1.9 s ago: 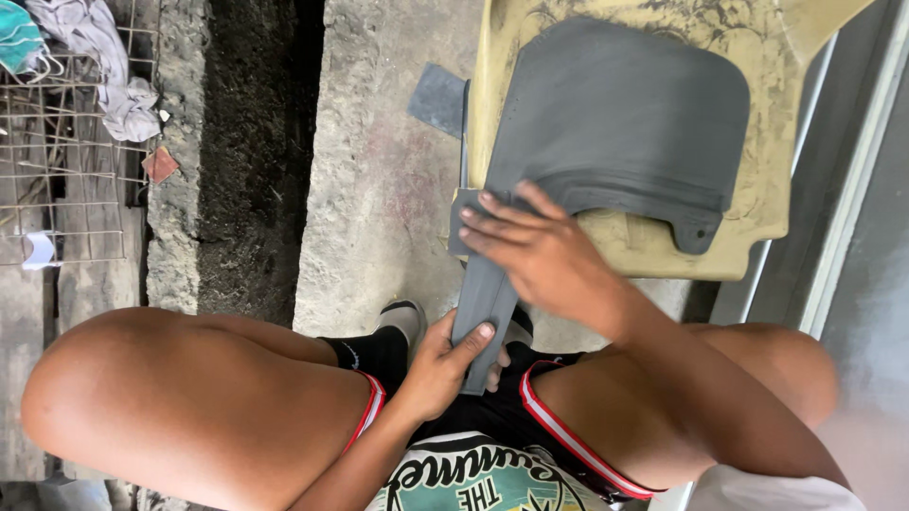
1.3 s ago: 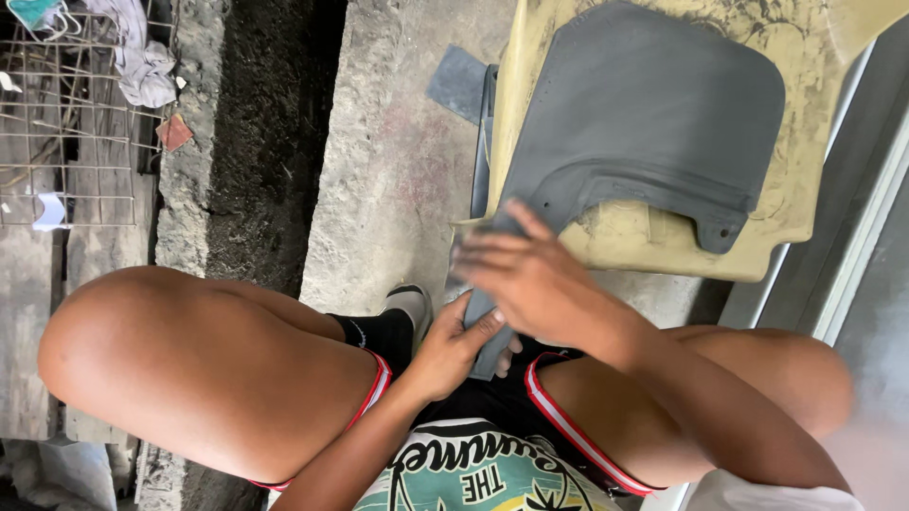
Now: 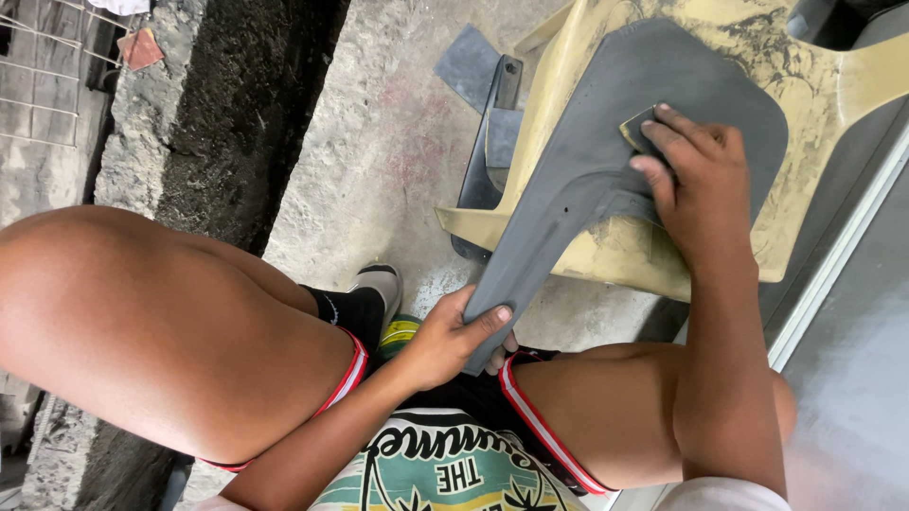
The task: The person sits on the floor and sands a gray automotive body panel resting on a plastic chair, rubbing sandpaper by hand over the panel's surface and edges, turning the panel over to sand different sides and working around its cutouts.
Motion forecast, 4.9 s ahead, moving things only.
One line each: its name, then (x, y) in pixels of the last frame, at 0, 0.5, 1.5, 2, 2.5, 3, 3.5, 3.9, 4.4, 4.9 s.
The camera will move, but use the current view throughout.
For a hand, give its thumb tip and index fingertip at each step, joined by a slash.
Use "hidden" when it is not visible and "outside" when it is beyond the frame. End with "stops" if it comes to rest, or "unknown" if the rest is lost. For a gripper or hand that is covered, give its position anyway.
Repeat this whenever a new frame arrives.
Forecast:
folded dark sandpaper piece: (646, 131) (710, 117) (638, 112) (717, 65) (585, 165) (629, 89) (614, 103) (594, 108) (544, 183) (631, 109)
left hand: (506, 312)/(510, 312) (507, 311)/(511, 313) (512, 310)/(514, 312) (515, 307)/(514, 311) (511, 303)/(515, 304) (510, 303)/(514, 299) (507, 297)/(510, 290) (506, 297)/(510, 286) (509, 292)/(505, 292) (507, 291)/(503, 292)
right hand: (634, 163)/(651, 127) (702, 140)/(694, 108) (650, 147)/(626, 104) (735, 91)/(710, 43) (639, 162)/(580, 142) (657, 125)/(603, 99) (646, 140)/(601, 116) (621, 140)/(580, 122) (602, 176)/(555, 163) (647, 132)/(627, 104)

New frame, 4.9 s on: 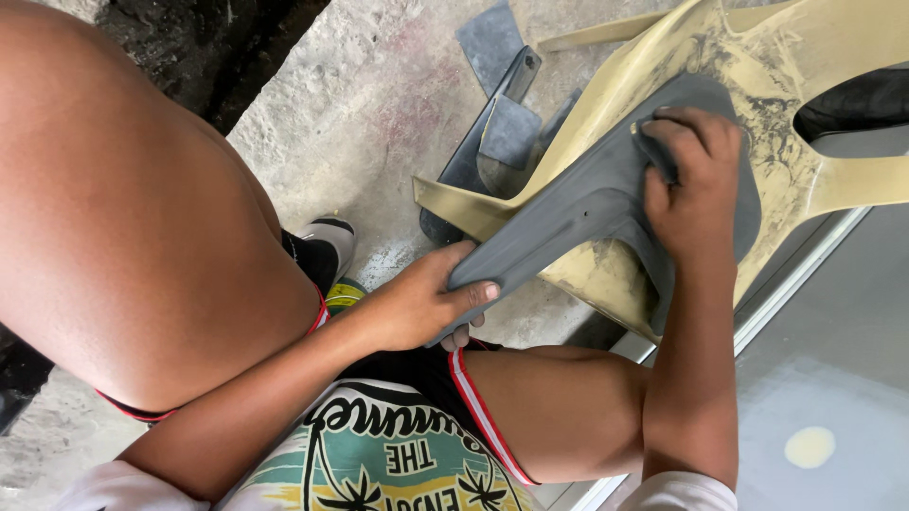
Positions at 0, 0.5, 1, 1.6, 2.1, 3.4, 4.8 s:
folded dark sandpaper piece: (652, 146) (608, 160) (629, 143) (633, 137) (686, 134) (587, 189) (571, 225)
left hand: (497, 288)/(487, 286) (499, 288)/(485, 288) (498, 290)/(486, 289) (498, 290)/(489, 286) (498, 291)/(490, 285) (489, 336)/(489, 275) (486, 336)/(482, 276)
right hand: (658, 172)/(652, 140) (635, 178)/(605, 159) (644, 175)/(615, 151) (654, 169)/(621, 144) (692, 165)/(681, 115) (612, 243)/(582, 200) (573, 222)/(574, 211)

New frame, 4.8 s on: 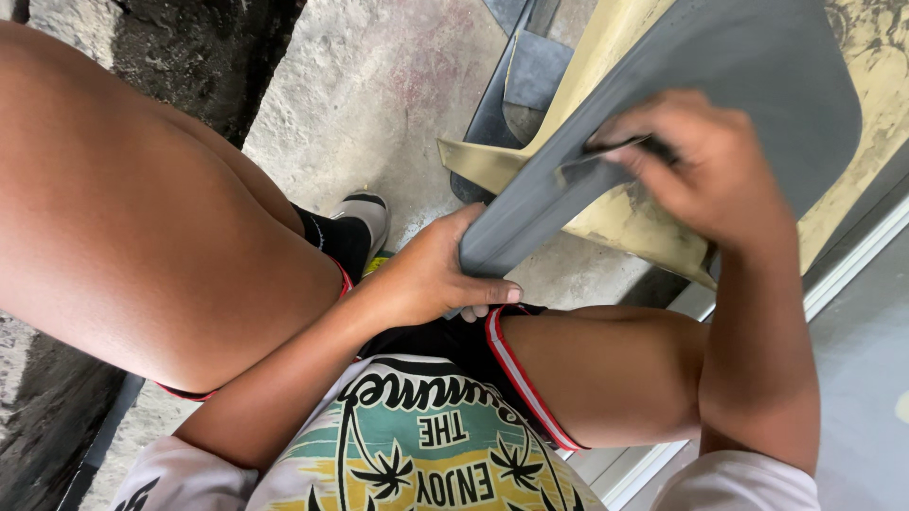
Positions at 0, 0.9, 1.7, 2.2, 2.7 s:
folded dark sandpaper piece: (604, 160) (596, 184) (566, 216) (587, 198) (574, 197)
left hand: (516, 297)/(509, 232) (517, 304)/(510, 234) (519, 300)/(512, 243) (524, 299)/(516, 224) (420, 190)/(524, 233)
right hand: (606, 157)/(605, 143) (621, 180)/(606, 173) (631, 195)/(596, 189) (631, 191)/(599, 187) (611, 189)/(583, 184)

